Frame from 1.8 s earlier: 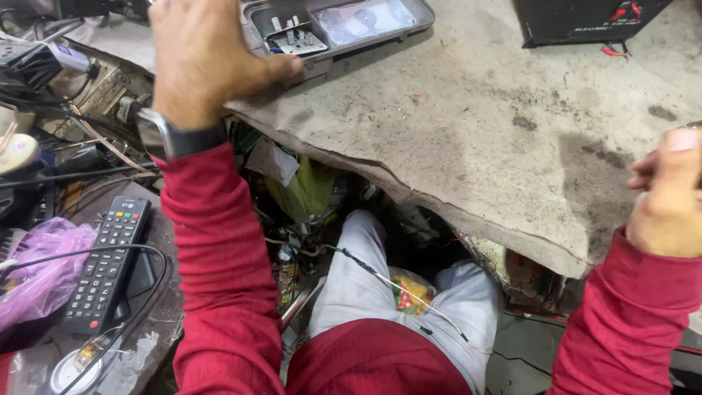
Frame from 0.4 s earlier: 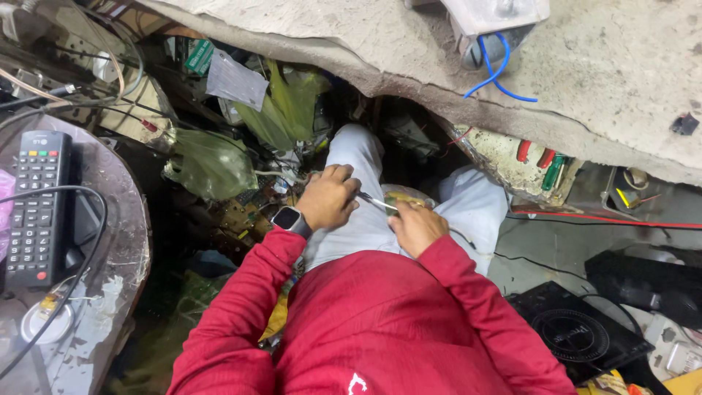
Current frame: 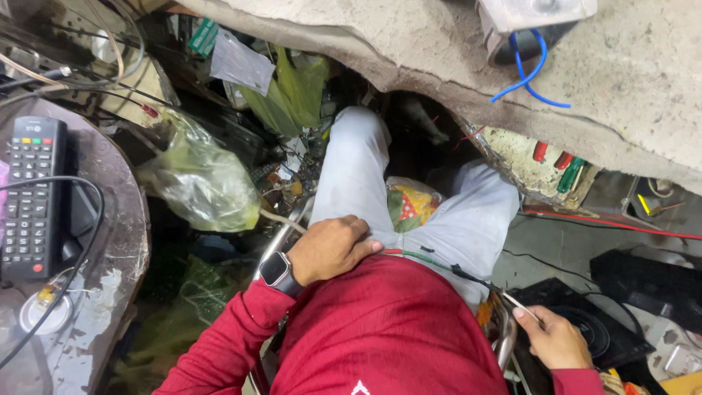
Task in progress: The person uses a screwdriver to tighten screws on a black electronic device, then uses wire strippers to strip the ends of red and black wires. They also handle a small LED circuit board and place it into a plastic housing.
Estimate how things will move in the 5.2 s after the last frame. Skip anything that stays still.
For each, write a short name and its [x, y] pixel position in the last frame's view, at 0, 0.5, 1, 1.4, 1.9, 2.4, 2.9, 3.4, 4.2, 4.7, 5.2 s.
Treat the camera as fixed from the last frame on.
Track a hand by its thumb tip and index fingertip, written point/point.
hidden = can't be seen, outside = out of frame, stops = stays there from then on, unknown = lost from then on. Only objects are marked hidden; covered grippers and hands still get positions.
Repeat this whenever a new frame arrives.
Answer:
grey plastic lamp housing: [532, 16] [532, 16] [532, 16] [532, 16] [532, 16] [532, 16] [532, 16] [532, 16] [532, 16] [532, 16] outside
spliced beige and green cable: [395, 252] [375, 251] stops
left hand: [376, 249]/[359, 237] [405, 150]/[421, 103] [382, 224]/[379, 209] [365, 200]/[367, 184] [352, 159]/[351, 152] [337, 156]/[336, 152] [335, 163]/[334, 156] [362, 99]/[372, 104] [393, 144]/[363, 159] outside outside
right hand: [518, 307]/[525, 303] [438, 244]/[440, 218] [427, 216]/[431, 198] [441, 187]/[453, 180] [441, 136]/[450, 129] [431, 99]/[437, 97] [396, 125]/[406, 122] [397, 151]/[396, 123] [566, 223]/[570, 202] outside outside

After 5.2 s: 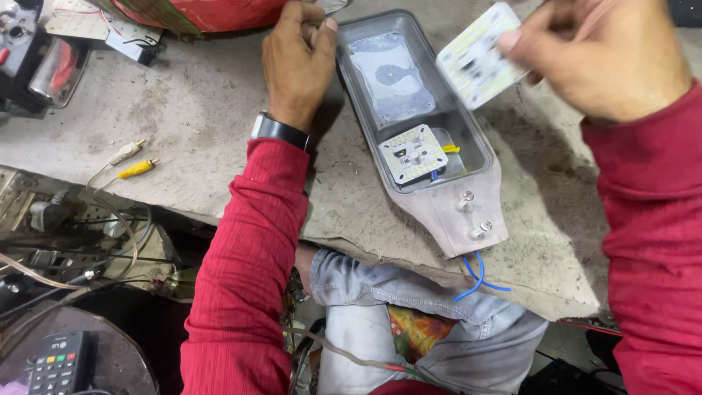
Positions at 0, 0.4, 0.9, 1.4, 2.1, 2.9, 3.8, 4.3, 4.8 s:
grey plastic lamp housing: [415, 129] [404, 126] [397, 127] [412, 155] [412, 169] [449, 178] [471, 193] [459, 153] [465, 160]
white square LED board: [483, 55] [483, 88] [483, 88] [483, 88] [481, 69] [497, 71] [348, 108] [341, 105] [341, 115]
white square LED board: [412, 154] [412, 154] [410, 146] [500, 34] [506, 112] [522, 129] hidden hidden hidden
left hand: [333, 26]/[318, 19] [326, 39]/[301, 1] [317, 38]/[319, 6] [326, 67]/[335, 25] [335, 42]/[341, 57] [347, 64]/[353, 79] [363, 71]/[363, 82] [367, 64]/[357, 70] [364, 86]/[361, 69]
right hand: [506, 46]/[510, 35] [509, 47]/[508, 34] [415, 152]/[429, 107] [514, 40]/[535, 18] [479, 113]/[484, 64] [534, 70]/[532, 58] [383, 119]/[381, 95] [387, 98]/[388, 65] [395, 80]/[398, 68]

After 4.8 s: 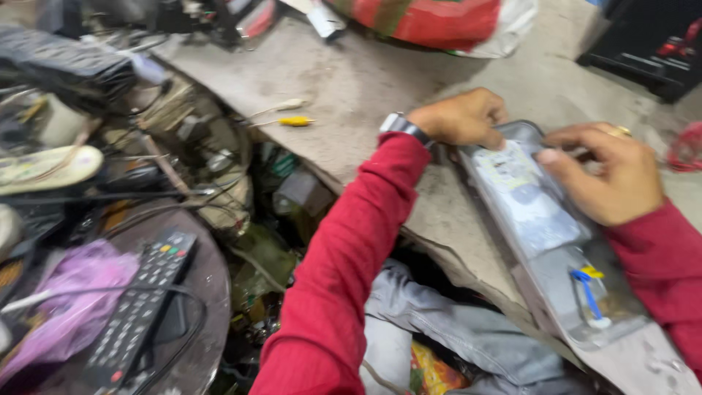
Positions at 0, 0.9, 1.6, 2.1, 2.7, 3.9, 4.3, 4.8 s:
grey plastic lamp housing: [559, 247] [562, 266] [561, 269] [561, 266] [559, 266] [550, 262] [538, 261] [525, 247]
white square LED board: [507, 168] [508, 166] [509, 177] [506, 174] [501, 172] [494, 174] [488, 176] [488, 176]
left hand: [504, 148]/[503, 132] [508, 133]/[501, 132] [504, 150]/[507, 132] [501, 149]/[504, 131] [502, 136]/[501, 130] [494, 147]/[502, 133] [492, 145]/[502, 133] [511, 132]/[497, 135]
right hand: [550, 156]/[553, 146] [525, 189]/[526, 169] [526, 192]/[529, 171] [525, 188]/[528, 170] [523, 186]/[524, 168] [541, 171]/[535, 154] [558, 159]/[562, 140] [595, 268]/[641, 204]

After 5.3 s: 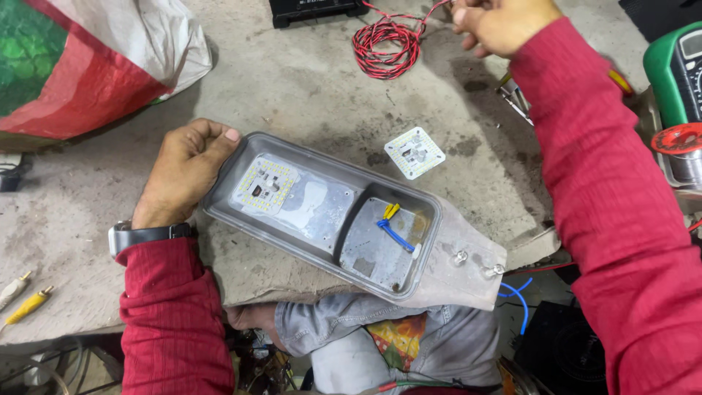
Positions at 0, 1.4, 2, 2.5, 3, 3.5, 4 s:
grey plastic lamp housing: [346, 223] [377, 232] stops
coil of red and black wire: [386, 47] [395, 47] [392, 47] [384, 57] [399, 35] [398, 30] outside
left hand: [234, 133]/[239, 143] [399, 54]/[390, 41] [400, 19]/[383, 17] outside unknown
right hand: [459, 15]/[455, 14] [428, 22]/outside [420, 20]/[420, 4] [408, 27]/[407, 24] [436, 22]/outside [396, 63]/[396, 32] outside

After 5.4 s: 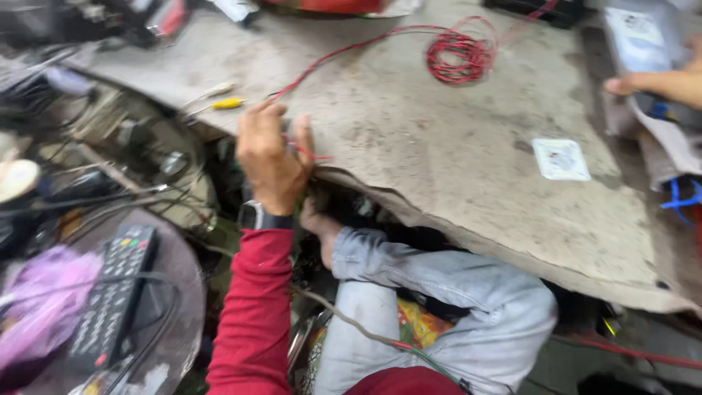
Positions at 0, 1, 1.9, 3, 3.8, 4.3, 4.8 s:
coil of red and black wire: [458, 57] [438, 48] [442, 52] [483, 60] [500, 45] [482, 47] [440, 48]
red and yellow wire strippers: outside outside outside outside outside [664, 130] [471, 130]
left hand: [297, 118]/[279, 108] [378, 144]/[379, 129] [380, 134]/[354, 82] [404, 123]/[403, 117] [435, 134]/[436, 126] [412, 116]/[412, 114] [401, 105]/[407, 99]
right hand: [599, 101]/[647, 54] [357, 156]/[347, 144] [362, 181]/[345, 152] [673, 46]/[690, 57] outside unknown

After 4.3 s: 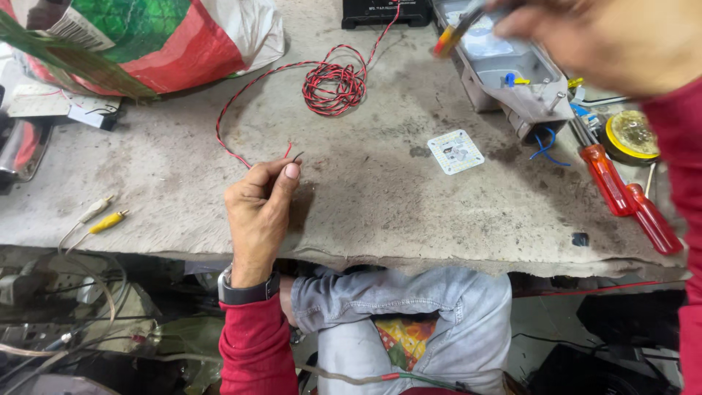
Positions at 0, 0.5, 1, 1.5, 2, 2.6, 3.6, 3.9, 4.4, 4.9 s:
coil of red and black wire: [333, 88] [292, 104] [287, 126] [284, 123] [277, 109] [283, 107] [277, 122] [255, 140] [265, 134] [276, 134]
red and yellow wire strippers: [514, 113] [308, 192] [343, 178] [278, 200] [251, 207] [245, 212] [272, 229] [276, 218] [169, 383] [169, 383]
left hand: [294, 168]/[296, 164] [279, 163]/[284, 154] [287, 149]/[297, 142] [293, 154]/[299, 144] [279, 152]/[282, 140] [282, 154]/[285, 142] [327, 163]/[297, 165] [263, 165]/[269, 182] [258, 201]/[269, 188] [301, 214]/[301, 211]

